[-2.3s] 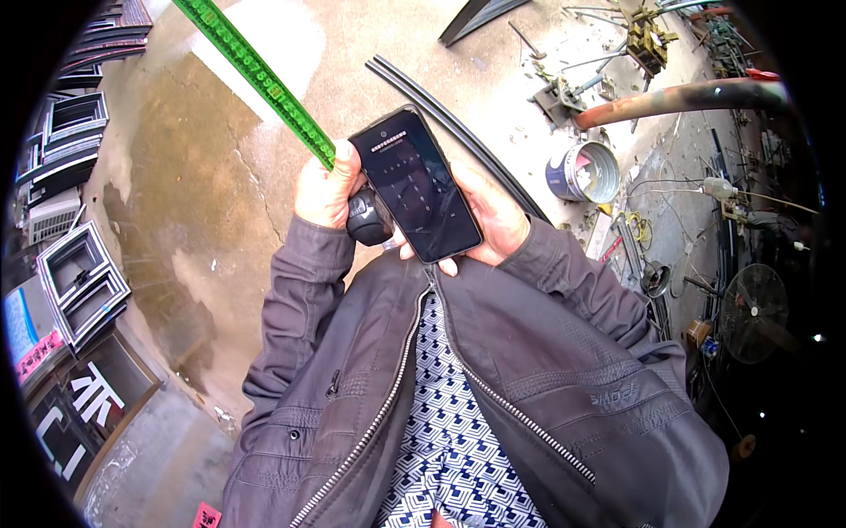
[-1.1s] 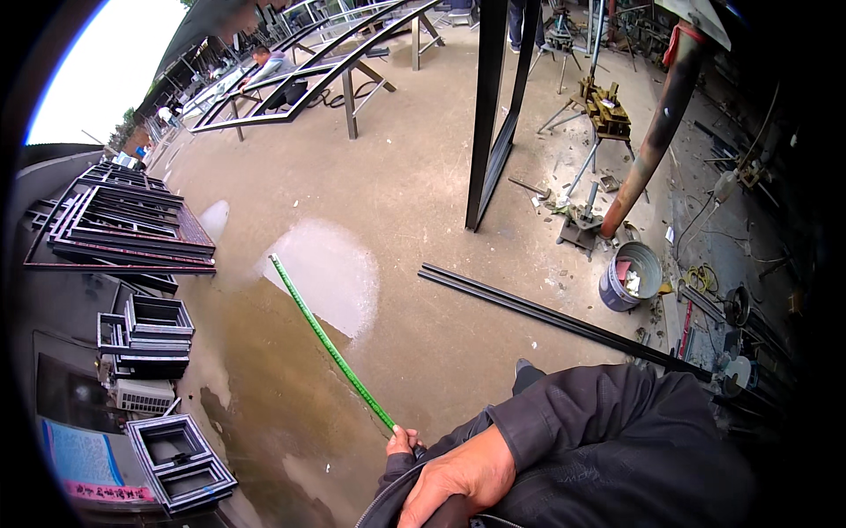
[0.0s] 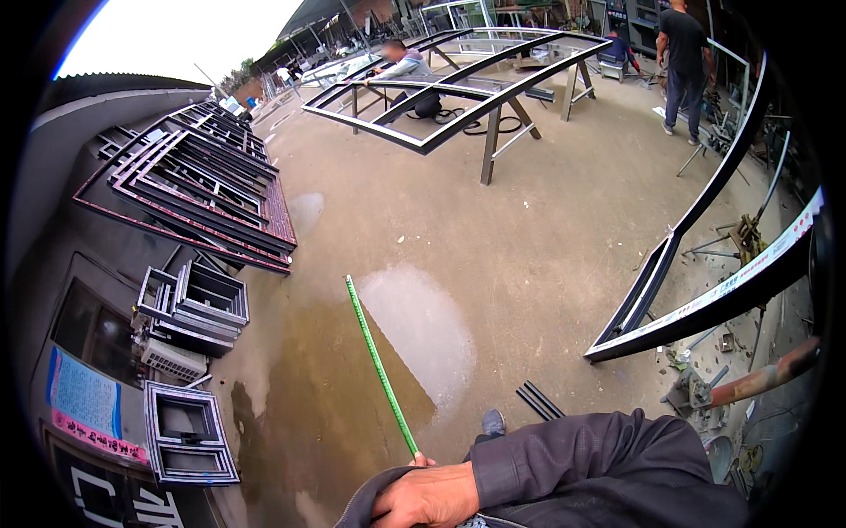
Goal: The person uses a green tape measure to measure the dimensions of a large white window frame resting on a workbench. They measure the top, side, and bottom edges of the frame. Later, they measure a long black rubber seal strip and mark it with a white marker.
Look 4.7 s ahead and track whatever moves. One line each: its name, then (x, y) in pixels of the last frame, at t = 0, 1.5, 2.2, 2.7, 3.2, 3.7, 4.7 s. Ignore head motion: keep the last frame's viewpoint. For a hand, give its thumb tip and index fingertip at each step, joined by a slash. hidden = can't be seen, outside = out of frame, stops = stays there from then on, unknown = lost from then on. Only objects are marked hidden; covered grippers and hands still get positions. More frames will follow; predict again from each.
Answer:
green tape measure: (382, 376) (347, 127) (385, 91) (436, 104) (454, 145) (463, 149) (446, 141)
left hand: (414, 444)/(427, 457) (362, 160)/(369, 170) (393, 110)/(399, 120) (422, 115)/(420, 127) (441, 144)/(434, 155) (455, 144)/(450, 153) (461, 131)/(463, 137)
right hand: outside (352, 121)/(353, 128) (391, 118)/(397, 120) (407, 147)/(412, 150) (392, 184)/(389, 187) (388, 185)/(386, 189) (392, 171)/(391, 176)

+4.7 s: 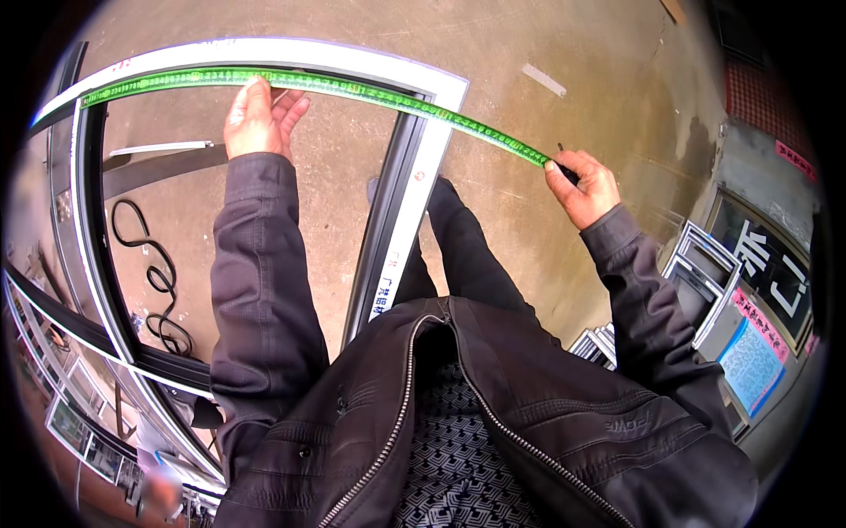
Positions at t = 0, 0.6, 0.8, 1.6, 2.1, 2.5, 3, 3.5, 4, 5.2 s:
green tape measure: (337, 87) (352, 93) stops
left hand: (259, 79)/(275, 73) (247, 81)/(261, 73) (247, 81)/(261, 73) (244, 83)/(259, 72) stops

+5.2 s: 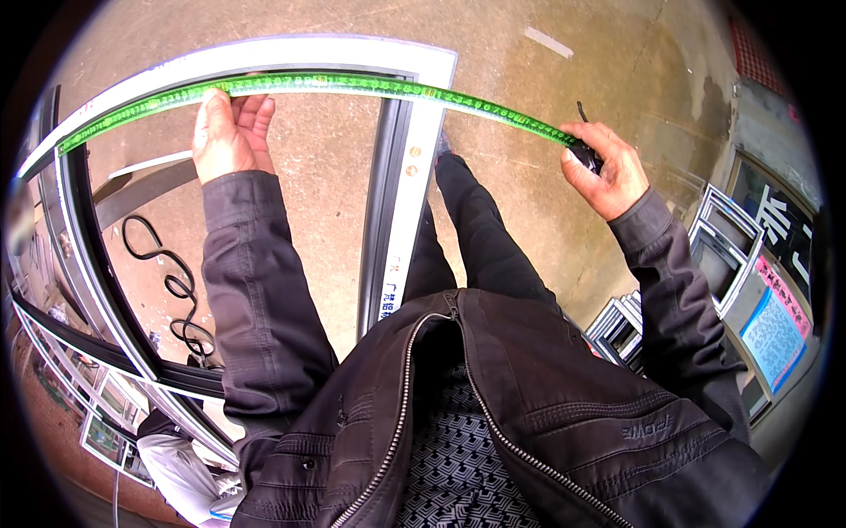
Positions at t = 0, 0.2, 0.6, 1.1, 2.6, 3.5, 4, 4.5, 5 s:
green tape measure: (326, 83) (325, 83) (308, 83) (285, 83) (225, 151) (263, 305) (245, 311) (263, 369) (275, 371)
left hand: (215, 94)/(227, 78) (212, 92)/(230, 79) (211, 92)/(229, 78) (213, 92)/(226, 75) (249, 161)/(283, 158) (277, 353)/(260, 353) (248, 360)/(227, 360) (235, 368)/(214, 363) (230, 365)/(209, 361)
right hand: (570, 158)/(566, 133) (571, 155)/(564, 128) (546, 145)/(534, 117) (487, 120)/(479, 105) (495, 161)/(492, 165) (440, 314)/(446, 314) (423, 348)/(429, 351) (418, 373)/(419, 357) (411, 374)/(412, 357)

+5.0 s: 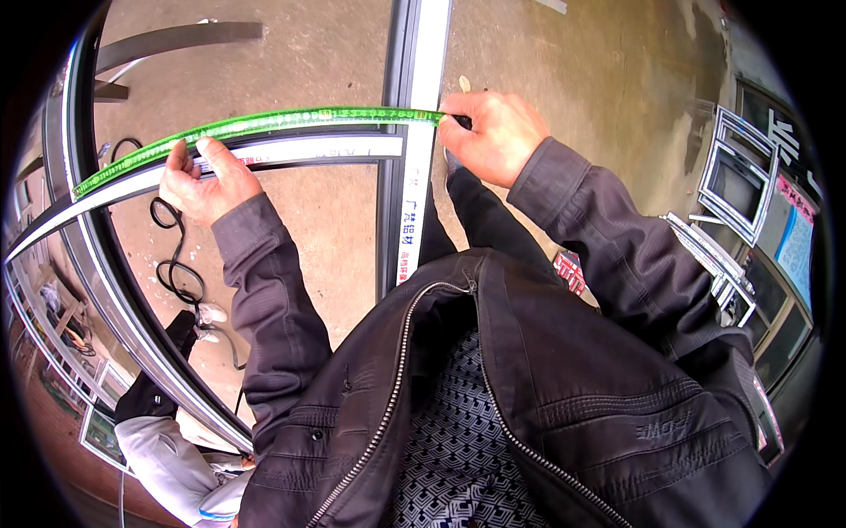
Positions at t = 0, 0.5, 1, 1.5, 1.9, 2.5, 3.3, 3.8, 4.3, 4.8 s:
green tape measure: (264, 120) (269, 119) (273, 123) (272, 124) (254, 140) (234, 158) (268, 148) (274, 147) (278, 146) (284, 143)
left hand: (207, 138)/(182, 143) (208, 136)/(183, 144) (207, 137)/(181, 144) (206, 137)/(184, 142) (190, 171)/(183, 172) (215, 164)/(225, 162) (189, 164)/(196, 162) (190, 166)/(189, 163) (191, 166)/(188, 163) (334, 170)/(329, 168)
right hand: (450, 124)/(448, 121) (452, 125)/(448, 125) (451, 127)/(450, 128) (449, 131)/(451, 126) (462, 147)/(455, 142) (468, 154)/(469, 152) (451, 146)/(446, 140) stops

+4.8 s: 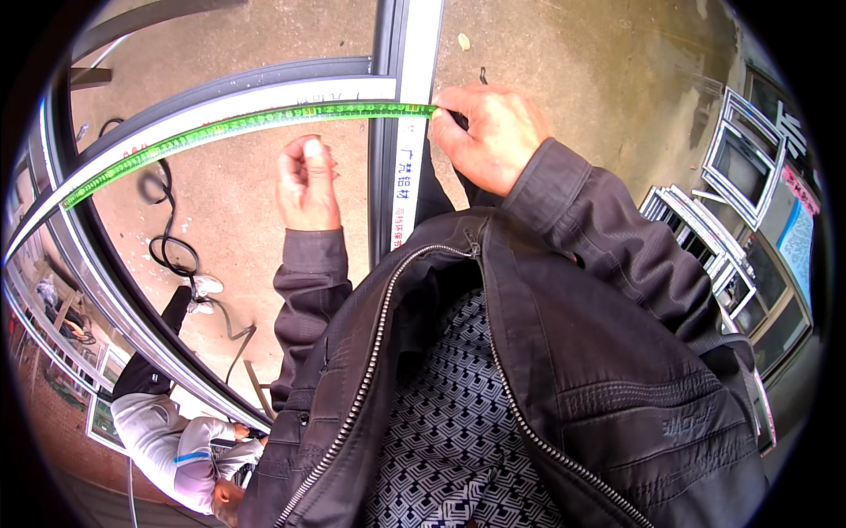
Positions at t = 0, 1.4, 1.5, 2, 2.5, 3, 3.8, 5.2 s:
green tape measure: (258, 120) (251, 121) (251, 121) (241, 120) (220, 133) (266, 186) (271, 289) (334, 379)
left hand: (316, 145)/(312, 141) (425, 164)/(378, 156) (425, 164)/(378, 156) (431, 167)/(381, 152) (403, 241)/(367, 244) (391, 279)/(363, 285) (393, 365)/(378, 370) (394, 400)/(380, 400)
right hand: (443, 118)/(443, 113) (445, 119)/(447, 117) (445, 118)/(447, 116) (447, 112)/(447, 106) (451, 93)/(450, 92) (463, 116)/(461, 111) (421, 258)/(424, 253) (431, 383)/(433, 380)

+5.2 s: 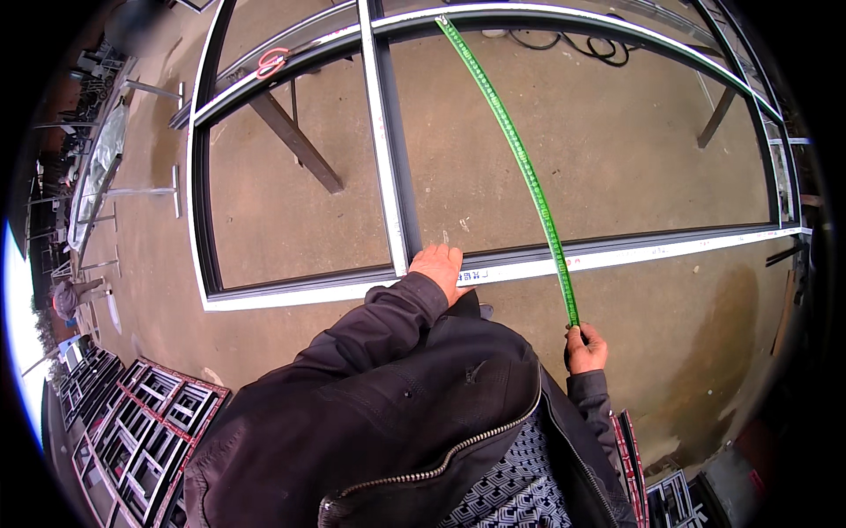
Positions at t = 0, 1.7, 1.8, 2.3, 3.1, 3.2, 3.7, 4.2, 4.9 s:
green tape measure: (531, 178) (475, 172) (478, 177) (472, 196) (474, 207) (474, 208) (474, 209) (472, 209) (432, 179)
left hand: (472, 284)/(452, 259) (469, 167)/(458, 170) (472, 166)/(461, 167) (458, 144)/(445, 141) (457, 141)/(444, 140) (457, 141)/(444, 141) (457, 142)/(443, 141) (457, 140)/(444, 140) (430, 156)/(430, 166)
right hand: (574, 328)/(570, 329) (494, 343)/(490, 344) (495, 343)/(494, 342) (485, 334)/(487, 329) (484, 333)/(481, 329) (484, 334)/(481, 330) (483, 331)/(486, 327) (482, 333)/(482, 330) (457, 345)/(461, 344)

